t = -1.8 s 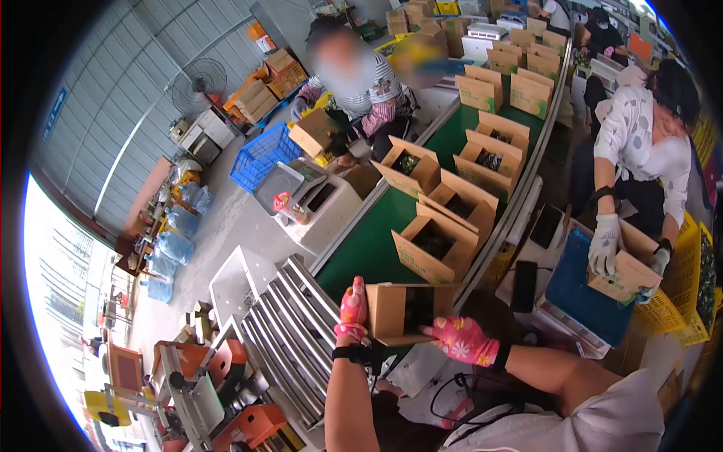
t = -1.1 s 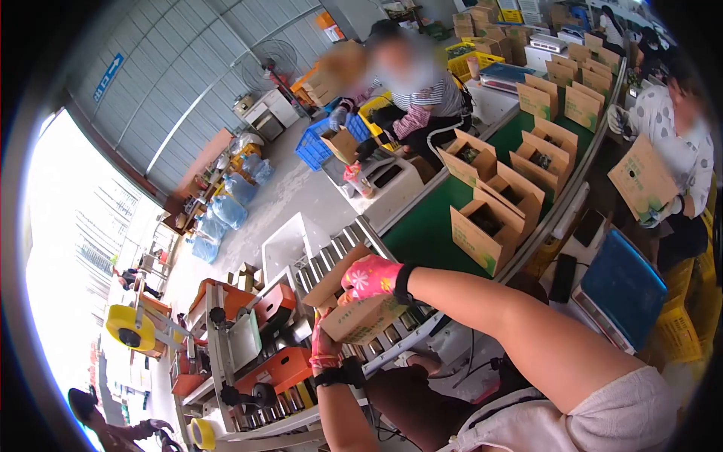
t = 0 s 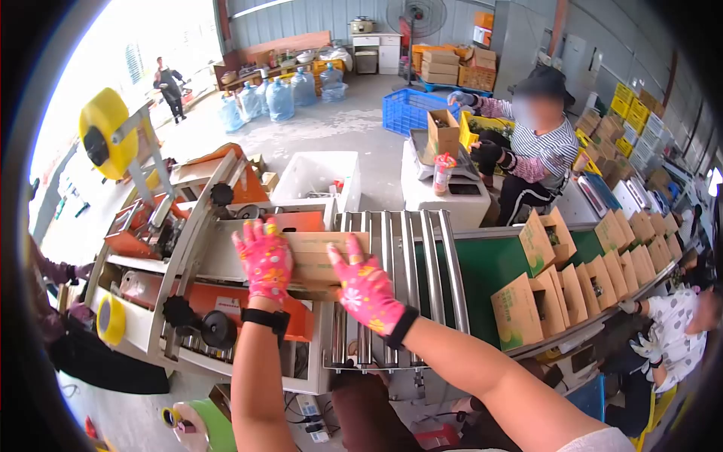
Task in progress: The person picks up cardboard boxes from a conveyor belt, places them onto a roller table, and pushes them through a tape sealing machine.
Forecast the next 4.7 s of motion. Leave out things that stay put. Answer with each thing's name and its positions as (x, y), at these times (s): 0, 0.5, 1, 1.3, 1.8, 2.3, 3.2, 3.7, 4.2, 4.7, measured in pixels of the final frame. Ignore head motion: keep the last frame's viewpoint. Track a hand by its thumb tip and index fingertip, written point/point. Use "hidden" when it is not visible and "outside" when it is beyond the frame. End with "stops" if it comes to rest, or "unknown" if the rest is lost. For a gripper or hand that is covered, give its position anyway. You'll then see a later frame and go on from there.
small brown cardboard box: (316, 260) (269, 265) hidden hidden hidden hidden hidden hidden hidden hidden
small brown cardboard box: (524, 311) (524, 311) (511, 312) (507, 332) (476, 305) (401, 297) (390, 275) (286, 258) hidden hidden
small brown cardboard box: (559, 297) (559, 297) (559, 297) (559, 297) (559, 297) (559, 297) (559, 297) (559, 297) (526, 307) (498, 327)
left hand: (279, 239)/(270, 223) (296, 236)/(269, 221) (408, 258)/(398, 238) (509, 287)/(489, 278) (453, 277)/(461, 281) (379, 296)/(383, 286) (362, 256)/(353, 254) (276, 241)/(282, 218) (341, 250)/(334, 220) (488, 282)/(486, 292)
right hand: (345, 285)/(337, 245) (382, 321)/(387, 277) (509, 317)/(515, 324) (509, 362)/(513, 358) (526, 349)/(524, 339) (428, 319)/(438, 315) (417, 306)/(425, 260) (305, 290)/(306, 246) (527, 315)/(533, 315) (517, 360)/(517, 348)

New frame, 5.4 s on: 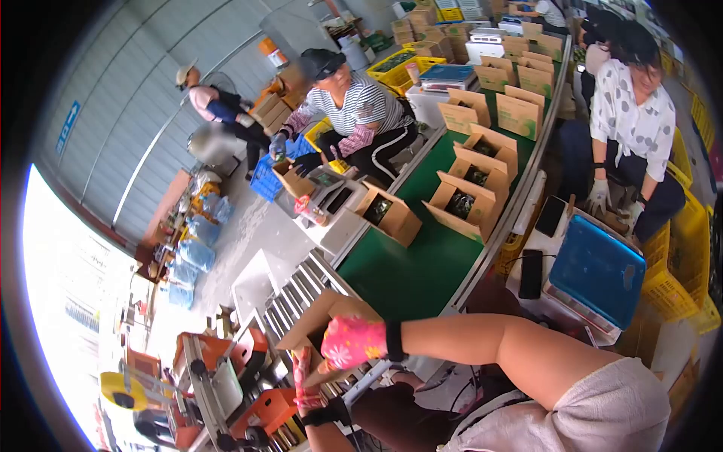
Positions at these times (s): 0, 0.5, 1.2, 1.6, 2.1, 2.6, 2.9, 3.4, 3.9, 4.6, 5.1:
small brown cardboard box: (328, 334) (336, 345) (283, 350) (263, 375) (247, 380) hidden hidden hidden hidden hidden hidden
small brown cardboard box: (387, 215) (387, 215) (387, 215) (387, 215) (370, 222) (417, 288) (412, 283) (321, 348) (317, 366) (266, 359) (241, 391)
left hand: (294, 354)/(301, 344) (283, 364)/(281, 355) (237, 359)/(225, 351) (237, 359)/(219, 360) (244, 357)/(224, 351) (375, 262)/(372, 265) (360, 269)/(364, 271) (296, 362)/(300, 352) (284, 370)/(283, 362) (289, 379)/(277, 383) (335, 376)/(319, 373)
right hand: (323, 370)/(343, 354) (322, 354)/(313, 339) (280, 357)/(256, 340) (280, 346)/(262, 320) (359, 241)/(364, 240) (438, 313)/(426, 304) (444, 310)/(430, 299) (324, 364)/(339, 350) (321, 362)/(314, 346) (283, 363)/(259, 338) (268, 389)/(247, 368)

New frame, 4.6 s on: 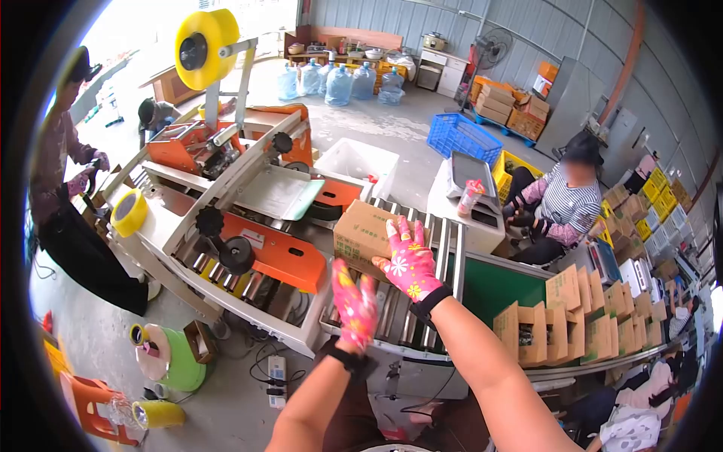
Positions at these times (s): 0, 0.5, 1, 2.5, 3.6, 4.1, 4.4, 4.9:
small brown cardboard box: (371, 238) (299, 217) hidden hidden hidden hidden hidden hidden
small brown cardboard box: (521, 334) (521, 334) (513, 333) (416, 292) (420, 297) (370, 240) (320, 216) (304, 205)
small brown cardboard box: (550, 333) (550, 333) (550, 333) (550, 333) (550, 333) (550, 333) (550, 333) (512, 331)
left hand: (369, 278)/(345, 262) (385, 318)/(374, 298) (388, 311)/(382, 293) (382, 275)/(387, 270) (387, 265)/(383, 257) (356, 264)/(338, 251) (370, 310)/(363, 291) (374, 308)/(370, 289)
right hand: (377, 260)/(393, 221) (326, 251)/(336, 214) (509, 343)/(522, 341) (436, 305)/(439, 306) (426, 325)/(439, 287) (383, 265)/(392, 231) (320, 246)/(331, 208) (493, 328)/(517, 313)

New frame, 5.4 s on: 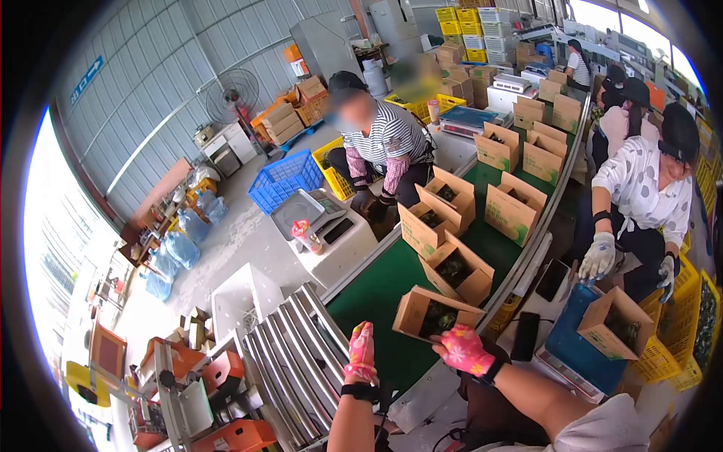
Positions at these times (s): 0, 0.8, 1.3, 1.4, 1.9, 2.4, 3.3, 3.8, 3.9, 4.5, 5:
small brown cardboard box: (436, 318) (317, 370) (304, 381) (302, 387) (328, 376) (264, 374) hidden hidden hidden hidden hidden
small brown cardboard box: (456, 269) (456, 269) (456, 269) (456, 269) (456, 269) (456, 269) (429, 300) (429, 330) (433, 342) (331, 370) (298, 408)
left hand: (368, 322)/(367, 318) (295, 396)/(304, 390) (265, 404)/(274, 394) (249, 407)/(262, 394) (262, 406)/(259, 397) (296, 418)/(273, 416) (304, 411)/(291, 407) (373, 319)/(368, 321) (383, 317)/(388, 323) (291, 374)/(303, 365) (262, 402)/(267, 393)
right hand: (436, 349)/(435, 339) (341, 417)/(346, 405) (287, 410)/(277, 391) (280, 405)/(261, 385) (320, 416)/(287, 393) (252, 403)/(232, 380) (417, 328)/(430, 310) (444, 360)/(440, 348) (458, 367)/(448, 355) (347, 399)/(358, 387) (292, 407)/(278, 381)

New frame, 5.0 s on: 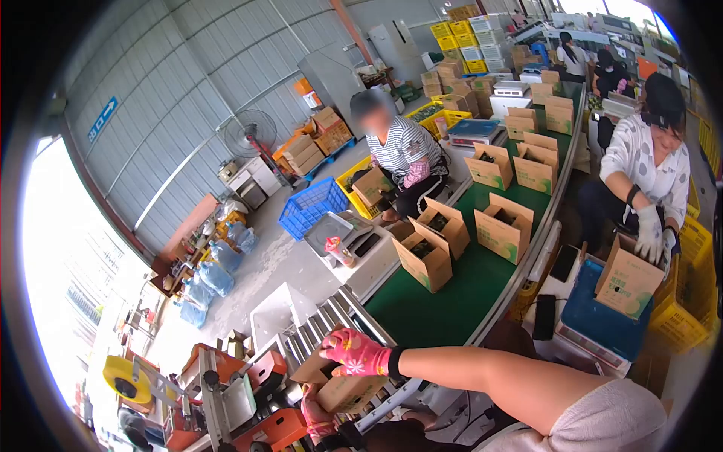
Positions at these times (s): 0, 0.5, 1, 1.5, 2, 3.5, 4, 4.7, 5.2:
small brown cardboard box: (340, 377) (348, 376) (313, 364) (268, 388) hidden hidden hidden hidden hidden
small brown cardboard box: (424, 258) (424, 258) (424, 258) (424, 258) (407, 265) (342, 367) (335, 375) (319, 368) (265, 388)
left hand: (306, 383)/(311, 376) (306, 387)/(303, 382) (306, 401)/(308, 397) (344, 401)/(333, 397) (340, 393)/(335, 390) (312, 386)/(319, 378) (298, 383)/(293, 377) (285, 370)/(288, 368) (330, 395)/(315, 396)
right hand: (335, 376)/(323, 353) (359, 388)/(334, 358) (312, 374)/(296, 351) (277, 397)/(262, 368) (396, 270)/(403, 268) (350, 387)/(368, 369) (324, 361)/(312, 344) (339, 371)/(314, 351) (278, 395)/(260, 374)

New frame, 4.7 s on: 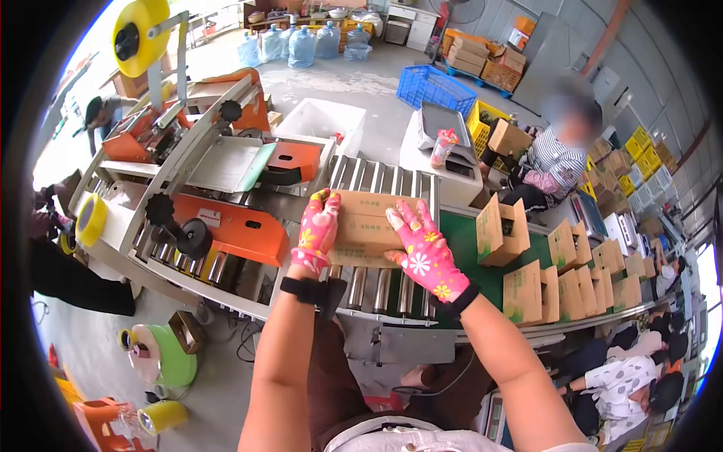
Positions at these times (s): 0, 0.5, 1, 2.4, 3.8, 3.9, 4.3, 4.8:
small brown cardboard box: (371, 229) (281, 181) (255, 165) hidden hidden hidden hidden hidden
small brown cardboard box: (503, 231) (503, 231) (501, 229) (453, 272) (381, 253) (371, 233) (296, 186) (261, 180)
left hand: (334, 193)/(332, 190) (340, 260)/(321, 243) (344, 261)/(334, 250) (430, 242)/(437, 245) (352, 222)/(347, 210) (345, 196)/(340, 189) (272, 156)/(267, 139) (290, 160)/(275, 140)
right hand: (387, 255)/(392, 212) (286, 203)/(294, 163) (461, 211)/(485, 196) (499, 326)/(498, 311) (411, 291)/(420, 241) (396, 267)/(405, 219) (301, 209)/(313, 160) (378, 261)/(389, 226)

